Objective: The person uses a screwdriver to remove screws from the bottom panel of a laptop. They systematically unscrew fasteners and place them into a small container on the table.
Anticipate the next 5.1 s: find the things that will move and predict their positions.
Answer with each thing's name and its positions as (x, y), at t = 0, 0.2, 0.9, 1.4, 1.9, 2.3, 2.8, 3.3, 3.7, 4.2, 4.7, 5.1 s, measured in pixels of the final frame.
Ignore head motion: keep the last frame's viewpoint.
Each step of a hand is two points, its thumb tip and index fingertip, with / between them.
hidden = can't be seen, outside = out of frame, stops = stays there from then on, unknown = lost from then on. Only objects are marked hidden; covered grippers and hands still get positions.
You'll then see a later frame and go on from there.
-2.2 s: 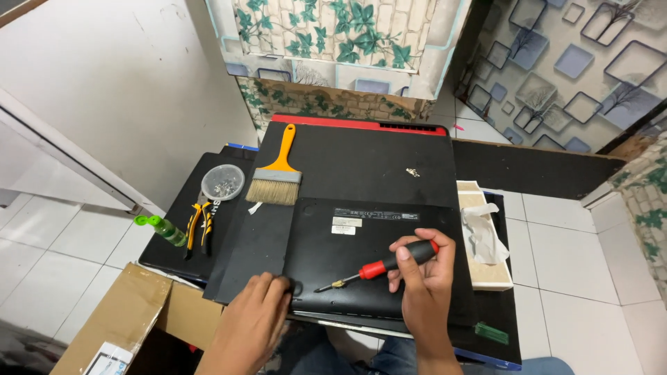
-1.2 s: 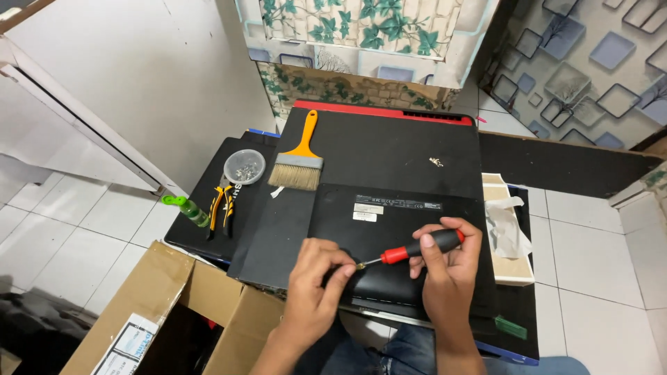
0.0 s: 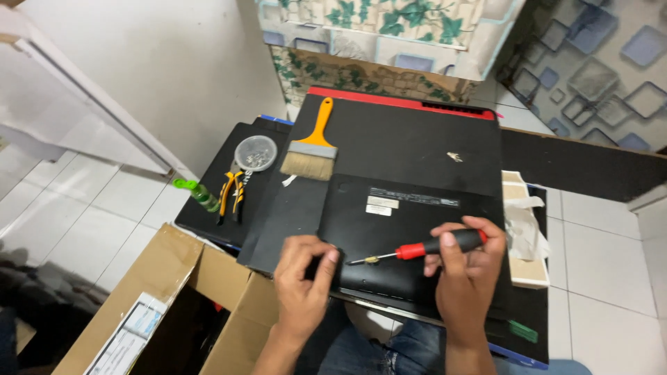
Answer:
red and black screwdriver: (419, 249) (422, 244) outside (634, 336) (620, 331) (611, 327) (583, 299) (574, 297) (570, 299) (574, 312) (585, 303) (586, 305)
left hand: (330, 251)/(332, 252) (327, 255)/(317, 229) (350, 294)/(329, 235) (347, 289)/(328, 235) stops
right hand: (449, 235)/(467, 223) (456, 235)/(472, 225) outside outside (653, 325)/outside (632, 319)/outside (583, 307)/(612, 283) (572, 301)/(583, 277) (579, 311)/(607, 289) (623, 348)/(610, 351) outside/(633, 318) outside/(615, 303)

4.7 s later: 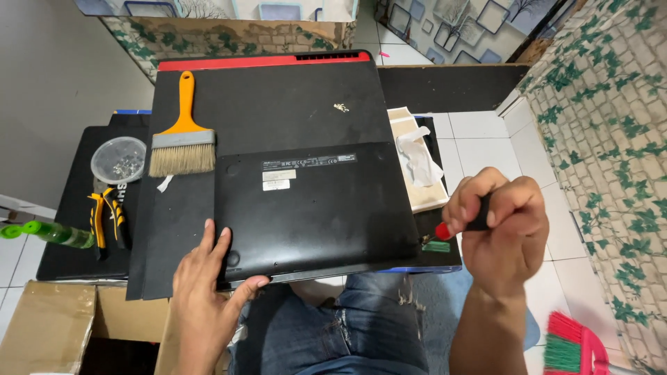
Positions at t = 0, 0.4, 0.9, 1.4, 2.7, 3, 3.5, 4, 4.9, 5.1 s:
red and black screwdriver: (459, 223) (459, 226) (456, 231) (466, 224) (467, 216) (463, 224) (473, 217) (474, 223) (455, 225) (459, 223)
left hand: (263, 281)/(226, 233) (262, 280)/(225, 233) (284, 272)/(274, 254) (398, 247)/(420, 214) (401, 228)/(420, 211) (402, 226)/(419, 213) (400, 228)/(419, 215) (415, 257)/(422, 227) (418, 253)/(422, 234) (418, 255)/(422, 235)
right hand: (528, 214)/(495, 222) (523, 224)/(480, 215) (486, 227)/(450, 220) (539, 192)/(497, 217) (528, 205)/(493, 201) (508, 208)/(460, 213) (507, 216)/(480, 209) (507, 230)/(489, 213) (481, 221)/(491, 200) (524, 212)/(516, 189)

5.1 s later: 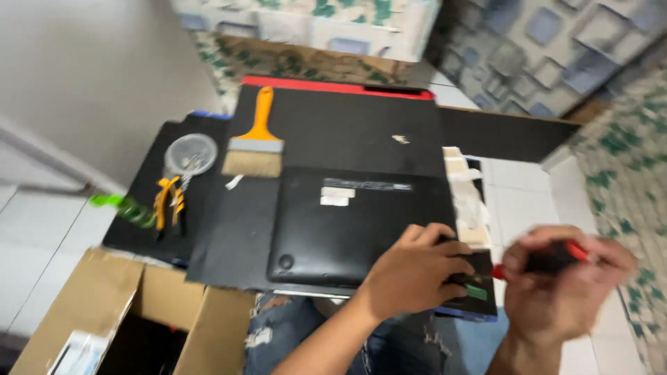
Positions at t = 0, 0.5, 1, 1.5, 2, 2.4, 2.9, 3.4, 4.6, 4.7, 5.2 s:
red and black screwdriver: (519, 267) (522, 274) (530, 269) (530, 271) (533, 275) (530, 275) (532, 278) (530, 273) (529, 274) (529, 272) (540, 281)
right hand: (594, 268)/(584, 244) (599, 250)/(557, 242) (534, 267)/(595, 252) (525, 273)/(601, 262) (559, 281)/(589, 265) (540, 282)/(568, 255) (530, 262)/(582, 251) (514, 273)/(553, 240) (508, 281)/(562, 251) (524, 278)/(560, 244) (543, 284)/(561, 258)

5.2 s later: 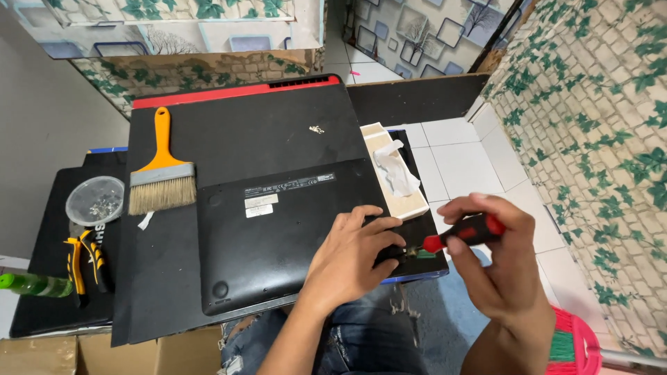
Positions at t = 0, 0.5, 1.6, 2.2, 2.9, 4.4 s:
red and black screwdriver: (448, 239) (454, 237) (508, 277) (511, 272) (511, 277) (467, 251)
left hand: (396, 262)/(401, 246) (394, 263)/(400, 247) (395, 255)/(404, 260) (407, 252)/(406, 250) (398, 255)/(415, 251) (383, 244)/(392, 251)
right hand: (452, 241)/(460, 213) (456, 236)/(486, 207) (520, 265)/(569, 253) (526, 254)/(564, 247) (530, 259)/(569, 252) (472, 246)/(529, 223)

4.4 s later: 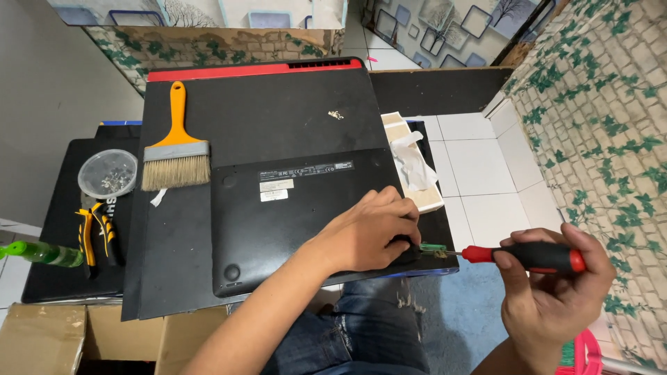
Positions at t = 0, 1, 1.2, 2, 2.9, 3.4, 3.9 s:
red and black screwdriver: (496, 255) (489, 253) (489, 252) (465, 230) (470, 242) stops
right hand: (503, 251)/(569, 232) (493, 250)/(559, 228) (493, 250)/(559, 227) (486, 234)/(502, 214) (468, 253)/(508, 231) (452, 257)/(503, 219) (459, 259)/(500, 221)

